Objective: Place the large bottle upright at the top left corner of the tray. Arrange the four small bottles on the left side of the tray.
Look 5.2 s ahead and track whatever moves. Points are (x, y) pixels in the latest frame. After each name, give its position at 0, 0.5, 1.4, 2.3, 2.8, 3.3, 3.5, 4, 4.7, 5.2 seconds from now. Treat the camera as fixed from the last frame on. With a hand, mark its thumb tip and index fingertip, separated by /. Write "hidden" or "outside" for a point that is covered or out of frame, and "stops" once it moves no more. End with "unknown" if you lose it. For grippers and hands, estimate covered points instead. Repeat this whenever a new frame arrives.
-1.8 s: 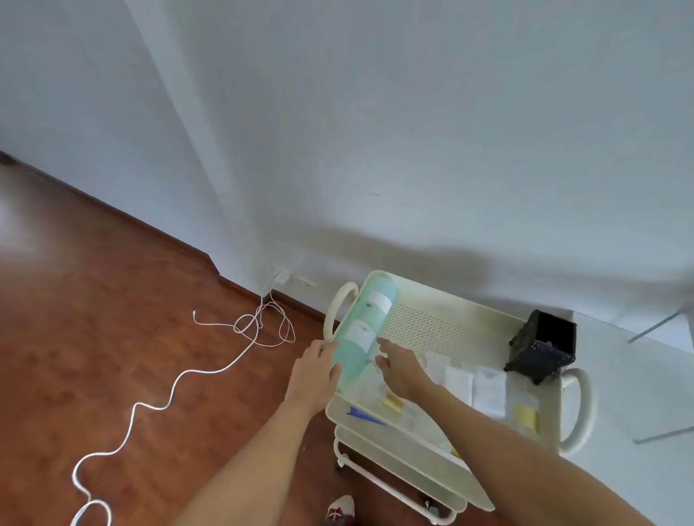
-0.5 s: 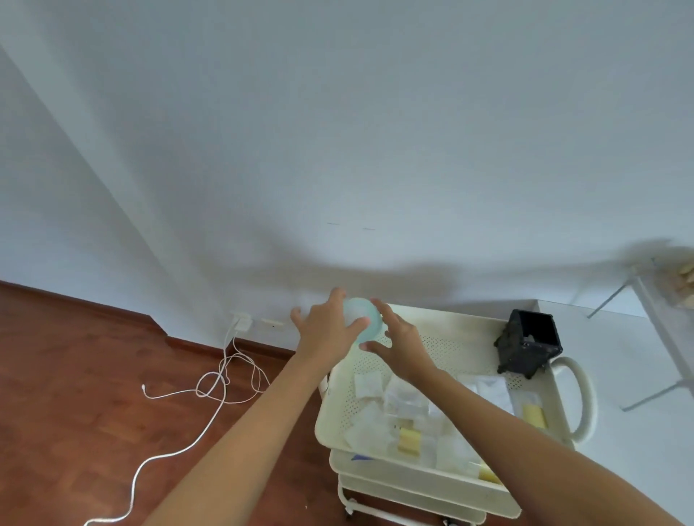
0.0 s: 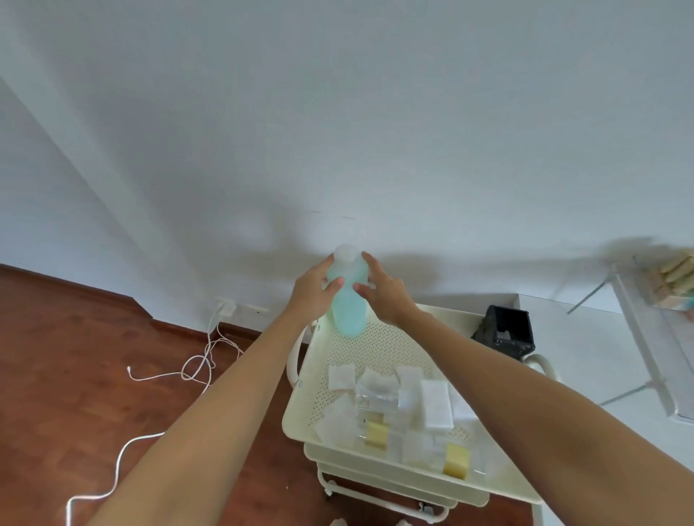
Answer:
small clear bottle with gold band: (380, 397) (380, 397) (403, 406) (392, 315) (390, 313) (383, 311) stops
small clear bottle with gold band: (457, 459) (457, 459) (450, 454) (432, 323) (410, 317) stops
small clear bottle with gold band: (376, 434) (376, 434) (376, 434) (376, 434) (376, 434) (376, 434) (376, 434) (380, 434) (382, 435) (368, 340)
small clear bottle with gold band: (498, 408) (498, 408) (498, 408) (498, 408) (498, 408) (498, 408) (498, 408) (494, 410) (500, 391) (441, 339)
left hand: (342, 277)/(337, 252) (346, 281)/(332, 254) (402, 411)/(405, 388) (396, 325)/(395, 299) (381, 316)/(389, 301) (389, 339)/(400, 315) (390, 406)/(396, 389) (385, 454)/(382, 426) (364, 447)/(367, 418) (370, 349)/(365, 325)
right hand: (355, 282)/(364, 253) (371, 303)/(374, 271) (452, 471)/(449, 438) (414, 340)/(428, 317) (402, 334)/(414, 310) (434, 347)/(439, 329) (482, 387)/(480, 371) (491, 450)/(504, 401) (505, 408)/(522, 393) (444, 355)/(450, 332)

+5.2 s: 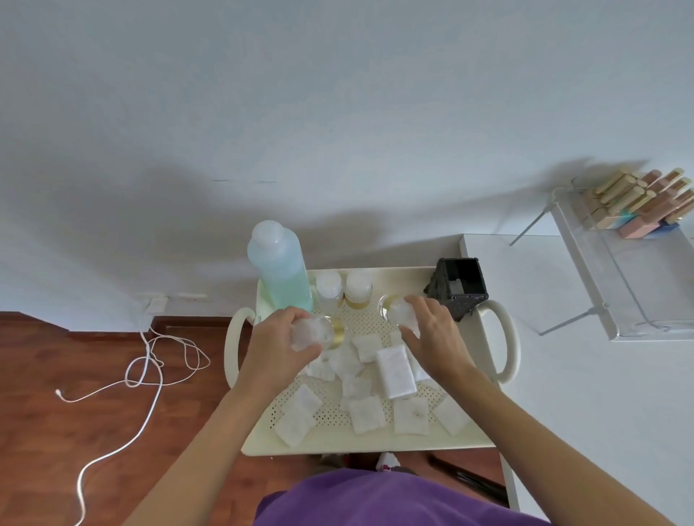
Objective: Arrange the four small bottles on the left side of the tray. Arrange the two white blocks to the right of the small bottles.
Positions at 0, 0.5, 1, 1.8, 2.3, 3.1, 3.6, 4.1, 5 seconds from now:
small clear bottle with gold band: (318, 332) (329, 318) stops
small clear bottle with gold band: (398, 311) (367, 316) (361, 315) stops
thick white block: (396, 371) (396, 371) (396, 371) (404, 383) (398, 364) (399, 308) (396, 304) (396, 292) (388, 293)
thick white block: (420, 367) hidden hidden (428, 372) (444, 376) (415, 315) (419, 300) (415, 291) (417, 293)
left hand: (322, 346)/(310, 319) (334, 327)/(327, 298) (336, 327)/(333, 293) (414, 374)/(392, 356) (403, 362)/(382, 323) (394, 324)/(401, 293) (395, 319)/(394, 292) (387, 305)/(390, 280) (327, 367)/(324, 357)
right hand: (403, 329)/(406, 302) (365, 324)/(375, 308) (373, 326)/(378, 295) (418, 340)/(431, 343) (436, 353)/(445, 319) (419, 328)/(427, 303) (433, 327)/(427, 295) (435, 315)/(423, 282) (418, 352)/(416, 345)

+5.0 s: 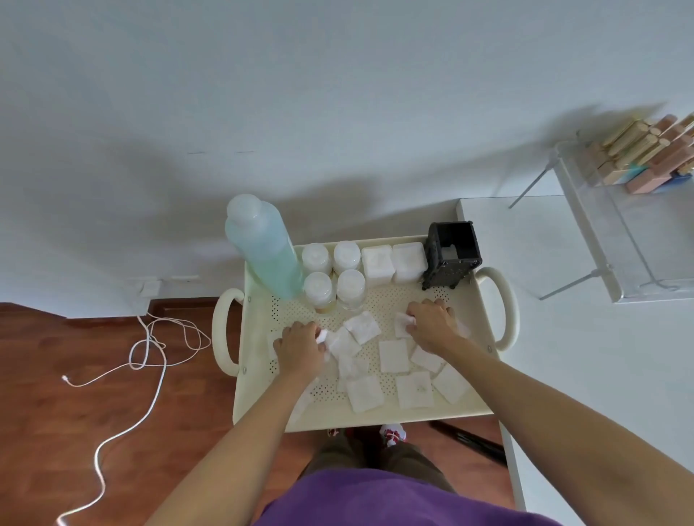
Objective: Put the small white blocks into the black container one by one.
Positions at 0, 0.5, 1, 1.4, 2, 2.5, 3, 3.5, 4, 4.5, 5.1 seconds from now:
thin white square pad: hidden (298, 336) (293, 344) (307, 338) (454, 242) (458, 233) hidden hidden hidden hidden hidden
thin white square pad: (403, 324) (400, 340) (391, 351) (393, 341) (495, 259) (481, 233) (450, 244) (453, 244) (453, 244) (453, 244) hidden
thin white square pad: (343, 344) (343, 344) (343, 344) (343, 344) (343, 344) (343, 344) (343, 344) (343, 344) (341, 340) (363, 299) (458, 240)
thin white square pad: (362, 326) (362, 326) (362, 326) (362, 326) (362, 326) (362, 326) (362, 326) (362, 326) (361, 328) (419, 307) (492, 248)
left hand: (320, 340)/(317, 331) (293, 332)/(293, 328) (289, 343)/(289, 325) (307, 337)/(300, 327) (442, 233)/(452, 232) (444, 236)/(453, 226) (392, 260)/(396, 256) (335, 335)/(330, 331) (332, 339)/(329, 339) (352, 299)/(357, 297) (448, 242)/(453, 237)
right hand: (411, 321)/(410, 314) (400, 340)/(408, 348) (394, 358)/(407, 341) (398, 344)/(405, 337) (508, 266)/(497, 258) (484, 242)/(486, 226) (472, 242)/(449, 236) (392, 307)/(385, 307) (366, 324)/(375, 321) (422, 307)/(426, 305) (512, 254)/(510, 243)

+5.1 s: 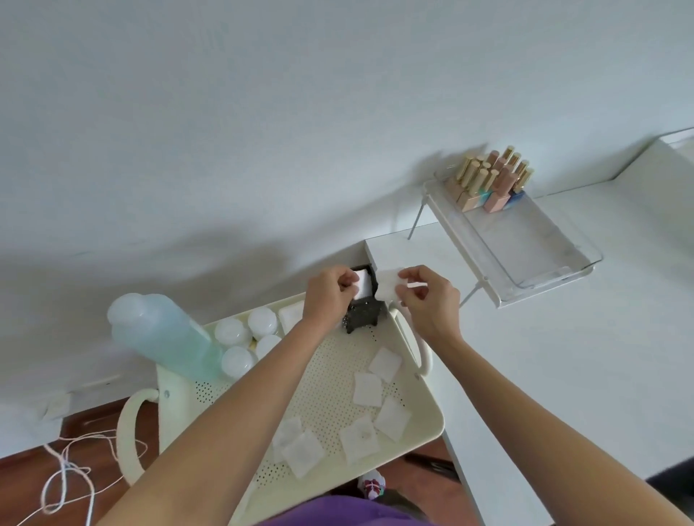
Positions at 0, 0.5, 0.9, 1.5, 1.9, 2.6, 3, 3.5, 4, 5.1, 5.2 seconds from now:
thin white square pad: (389, 285) (355, 285) (360, 284) (366, 283) (366, 283) hidden hidden hidden hidden hidden hidden
thin white square pad: (304, 453) (304, 453) (304, 453) (304, 453) (282, 412) (355, 291) (358, 285) hidden hidden hidden hidden
thin white square pad: (287, 433) (287, 433) (287, 433) (291, 436) (292, 427) (294, 409) (292, 407) (289, 404) (288, 402) (323, 316) (339, 294)
thin white square pad: (368, 389) (368, 389) (368, 389) (362, 391) (358, 383) (399, 301) (378, 278) (354, 290) (360, 287) stops
thin white square pad: (385, 364) (385, 364) (385, 364) (385, 364) (385, 364) (385, 364) (385, 364) (385, 364) (385, 364) (370, 353) (377, 337)
left hand: (352, 288)/(355, 282) (329, 298)/(338, 293) (292, 396)/(302, 396) (289, 437)/(286, 431) (276, 412)/(270, 408) (340, 292)/(347, 282) (345, 291)/(355, 280) (321, 349)/(324, 347) (283, 401)/(271, 393) (325, 318)/(315, 319) (335, 297)/(331, 293)
right hand: (404, 288)/(399, 279) (361, 282)/(358, 278) (362, 284)/(360, 281) (362, 391)/(364, 371) (351, 385)/(357, 374) (404, 292)/(395, 286) (381, 275)/(386, 268) (356, 284)/(355, 286) (362, 325)/(360, 324) (374, 355)/(380, 352) (381, 340)/(382, 338)

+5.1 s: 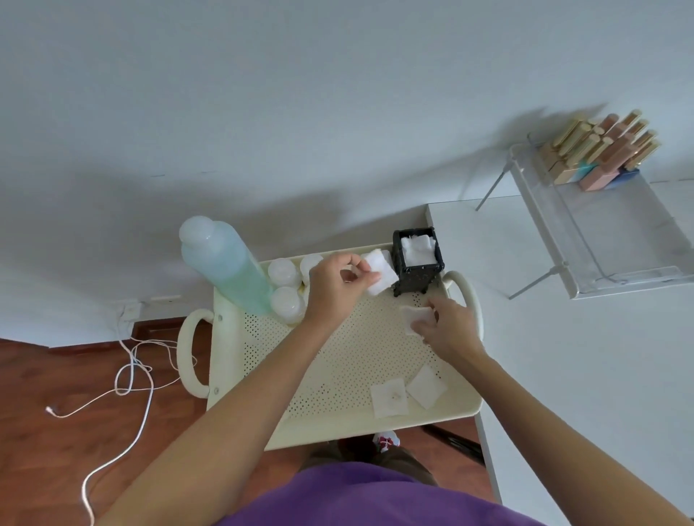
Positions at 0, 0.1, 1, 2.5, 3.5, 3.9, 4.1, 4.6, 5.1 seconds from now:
thin white square pad: (378, 271) (399, 251) hidden hidden hidden hidden hidden hidden hidden
thin white square pad: (416, 319) (427, 304) (416, 248) (416, 248) (416, 248) (416, 248) hidden hidden hidden
thin white square pad: (389, 398) (389, 398) (389, 398) (308, 369) (319, 353) (424, 280) (455, 264) (436, 239) (440, 217)
pair of thin white pads: hidden hidden hidden (270, 410) (268, 377) (362, 278) (405, 254) (407, 243) (420, 248)
left hand: (378, 275)/(368, 273) (392, 255)/(388, 250) (376, 275)/(378, 264) (261, 427)/(255, 414) (273, 382)/(259, 373) (339, 279)/(354, 286) (395, 252)/(395, 240) (402, 247)/(407, 232) (405, 256)/(410, 248)
right hand: (420, 321)/(427, 320) (431, 308)/(432, 306) (423, 242)/(412, 237) (306, 365)/(301, 364) (325, 348)/(327, 347) (431, 279)/(425, 273) (463, 263)/(467, 256) (447, 234)/(453, 230) (444, 217)/(441, 222)

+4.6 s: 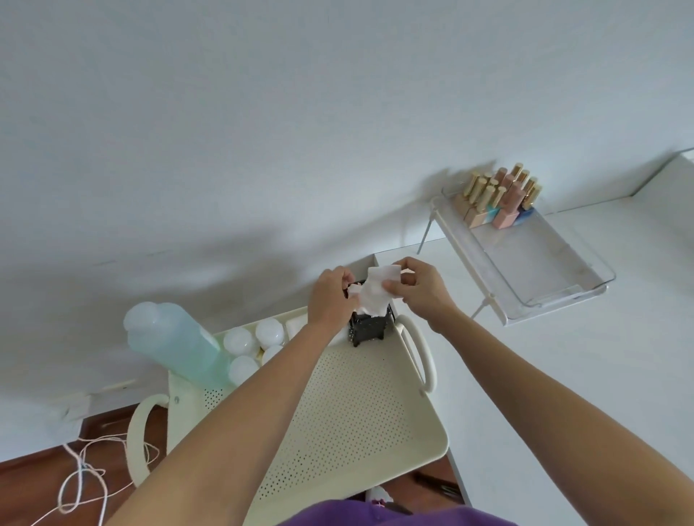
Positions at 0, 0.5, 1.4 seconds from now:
thin white square pad: (378, 290) (378, 268) (365, 296)
left hand: (351, 300)/(353, 286) (355, 309)/(357, 301) (362, 303)/(362, 297)
right hand: (386, 284)/(392, 280) (382, 269)/(381, 273) (372, 298)/(367, 296)

